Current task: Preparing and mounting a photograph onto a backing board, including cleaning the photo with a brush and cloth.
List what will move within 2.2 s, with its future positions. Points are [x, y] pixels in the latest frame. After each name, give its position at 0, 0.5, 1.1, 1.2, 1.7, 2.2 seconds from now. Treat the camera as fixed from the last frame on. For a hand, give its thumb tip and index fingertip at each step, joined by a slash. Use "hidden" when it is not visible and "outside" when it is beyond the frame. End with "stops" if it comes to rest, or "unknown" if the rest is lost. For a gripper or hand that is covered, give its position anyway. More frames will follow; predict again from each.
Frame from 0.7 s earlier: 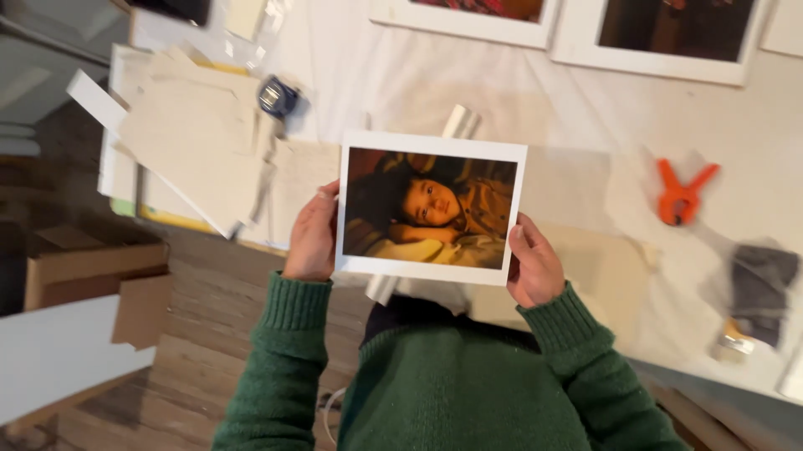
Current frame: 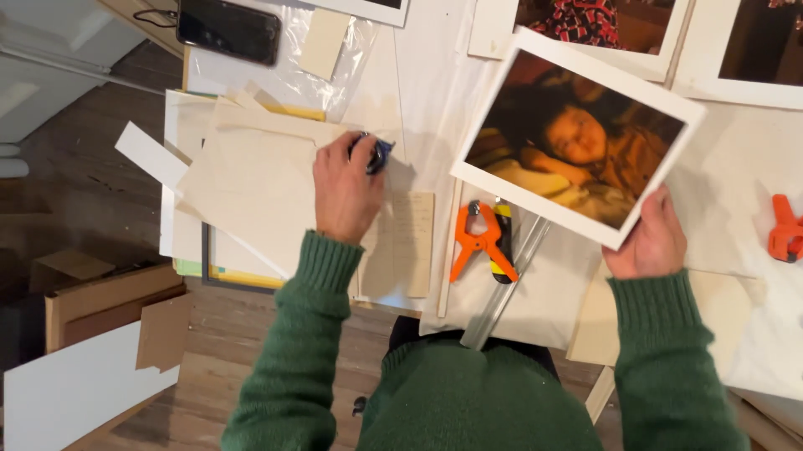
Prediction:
white-bordered photo of a child lying down: [577, 138] [448, 90] [395, 86] [398, 88] [405, 93] [405, 93]
blue tape measure: [369, 153] [435, 245] [432, 238] [432, 239] [437, 239] [443, 246]
stack of cream paper sheets: [261, 185] [296, 213] stops
left hand: [381, 172]/[372, 135] [442, 267]/[429, 234] [439, 259]/[427, 225] [439, 259]/[427, 225] [442, 261]/[434, 227] [464, 251]/[447, 215]
right hand: [662, 185]/[646, 160] [537, 112]/[519, 99] [473, 108]/[455, 94] [473, 108]/[455, 97] [501, 123]/[486, 122] [669, 277]/[643, 269]

